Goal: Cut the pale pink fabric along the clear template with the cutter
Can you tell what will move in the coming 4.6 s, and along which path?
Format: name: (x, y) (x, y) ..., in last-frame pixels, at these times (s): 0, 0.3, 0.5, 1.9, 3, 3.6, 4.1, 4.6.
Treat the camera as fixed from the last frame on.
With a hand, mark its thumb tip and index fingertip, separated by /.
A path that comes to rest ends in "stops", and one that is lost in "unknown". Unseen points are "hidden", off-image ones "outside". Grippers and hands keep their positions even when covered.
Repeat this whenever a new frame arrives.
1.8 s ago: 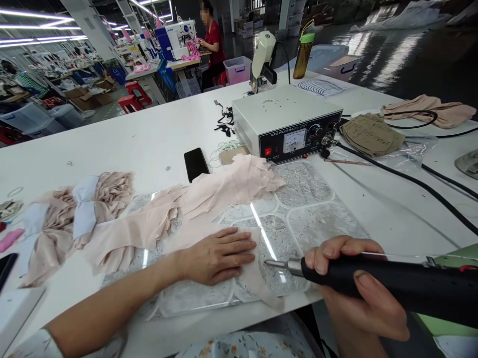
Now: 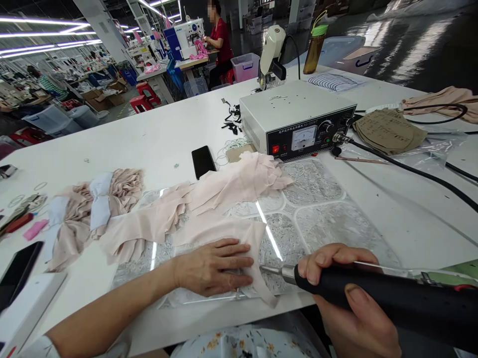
black handheld cutter: (382, 291) (367, 267) (363, 264) (366, 260) (364, 259) (372, 269) (360, 268) (358, 267)
left hand: (236, 289)/(250, 281) (239, 292)/(254, 280) (243, 295)/(257, 279) (243, 296)/(255, 276) (242, 303)/(258, 281) stops
right hand: (354, 279)/(347, 265) (329, 246)/(334, 234) (317, 239)/(324, 229) (315, 235)/(324, 227) (315, 233)/(322, 225) (338, 251)/(335, 241) (328, 253)/(327, 244) (323, 250)/(322, 246)

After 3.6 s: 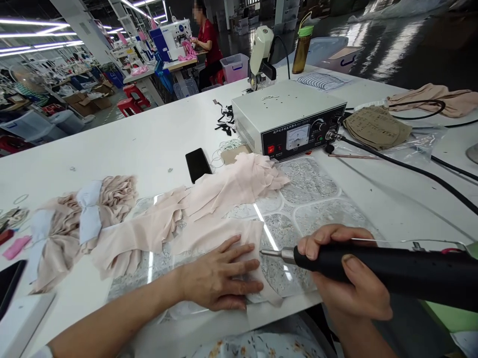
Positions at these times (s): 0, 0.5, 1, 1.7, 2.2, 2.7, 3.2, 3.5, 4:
black handheld cutter: (377, 268) (367, 269) (366, 268) (379, 283) (374, 281) (370, 280) (384, 292) (382, 293) (379, 294)
left hand: (246, 311)/(260, 289) (245, 311)/(259, 288) (245, 312)/(259, 288) (246, 312)/(260, 288) (246, 312)/(260, 289) (245, 313)/(259, 289) (246, 315)/(259, 278) stops
right hand: (342, 251)/(338, 242) (332, 254)/(330, 245) (327, 252)/(326, 248) (340, 268)/(337, 258) (339, 267)/(333, 257) (329, 266)/(326, 260) (346, 281)/(342, 268) (342, 281)/(335, 270) (338, 284)/(334, 275)

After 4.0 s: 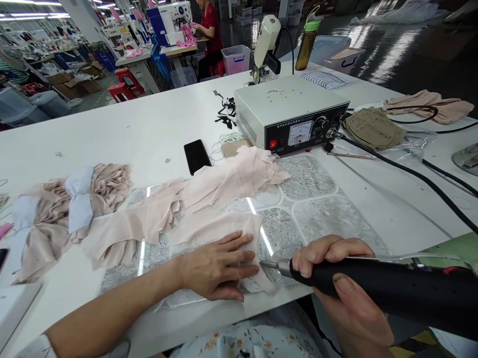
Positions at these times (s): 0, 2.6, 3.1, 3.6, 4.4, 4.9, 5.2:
black handheld cutter: (379, 282) (275, 261) (275, 261) (275, 261) (275, 261) (346, 268) (400, 273)
pale pink fabric piece: (223, 242) (197, 255) (155, 232) (138, 225) stops
pale pink fabric piece: hidden (218, 187) (218, 187) (210, 187) (198, 276) (212, 262) (219, 260)
left hand: (244, 304)/(258, 271) (142, 257)/(150, 263) (97, 235)/(83, 253) (218, 208)/(217, 199) (216, 260)/(210, 266) (248, 250)/(263, 239) (249, 252)/(262, 237)

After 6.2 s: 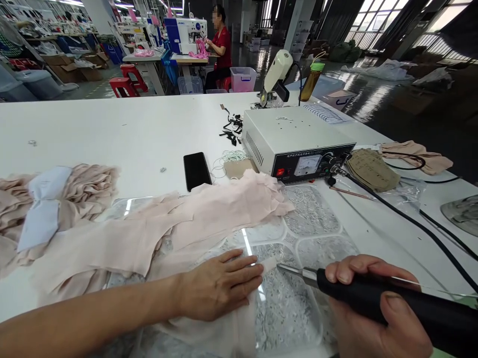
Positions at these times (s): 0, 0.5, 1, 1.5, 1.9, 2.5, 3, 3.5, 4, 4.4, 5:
black handheld cutter: (392, 304) (388, 302) (393, 304) (389, 302) (383, 293) (376, 298) (364, 295) (383, 310) (379, 310) (377, 309) (389, 312)
right hand: (380, 291)/(376, 274) (376, 291)/(372, 275) (380, 291)/(377, 276) (375, 288)/(373, 278) (366, 281)/(366, 268) (360, 284)/(359, 272) (342, 277)/(343, 270) (363, 294)/(360, 282) (362, 293)/(360, 283) (361, 293)/(357, 282) (368, 291)/(366, 280)

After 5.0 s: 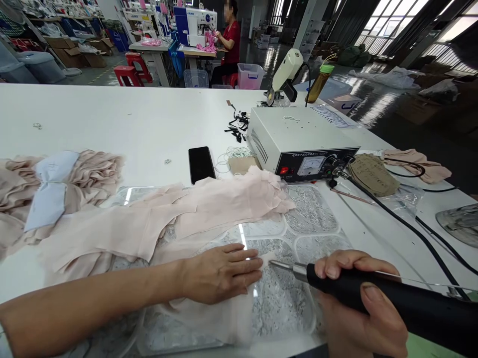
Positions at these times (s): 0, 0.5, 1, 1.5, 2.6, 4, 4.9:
black handheld cutter: (382, 298) (387, 302) (391, 309) (422, 353) outside hidden outside
pale pink fabric piece: (211, 299) (211, 301) (214, 299) (214, 291) (226, 280) (220, 281) (221, 280)
left hand: (250, 292)/(261, 276) (237, 298)/(247, 283) (223, 308)/(234, 290) (222, 265)/(226, 268) (240, 309)/(257, 297) (226, 316)/(265, 319) (228, 320)/(266, 319)
right hand: (363, 282)/(362, 272) (363, 280)/(363, 271) (375, 293)/(376, 279) (406, 332)/(401, 316) outside unknown

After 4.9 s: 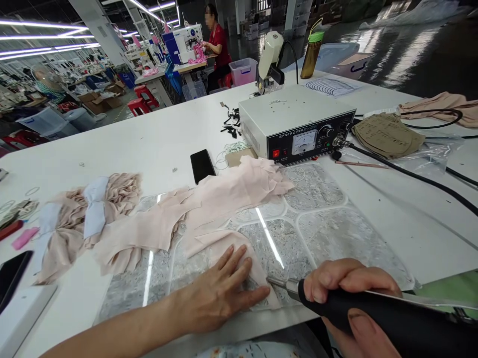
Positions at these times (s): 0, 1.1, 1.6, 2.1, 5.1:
black handheld cutter: (385, 318) (374, 309) (370, 304) (369, 300) hidden
left hand: (237, 294)/(268, 290) (242, 298)/(267, 289) (241, 298)/(267, 289) (241, 299)/(267, 291) (256, 282)/(252, 269)
right hand: (353, 295)/(354, 293) (359, 305)/(355, 289) (349, 290)/(347, 280) (331, 279)/(335, 276) unknown

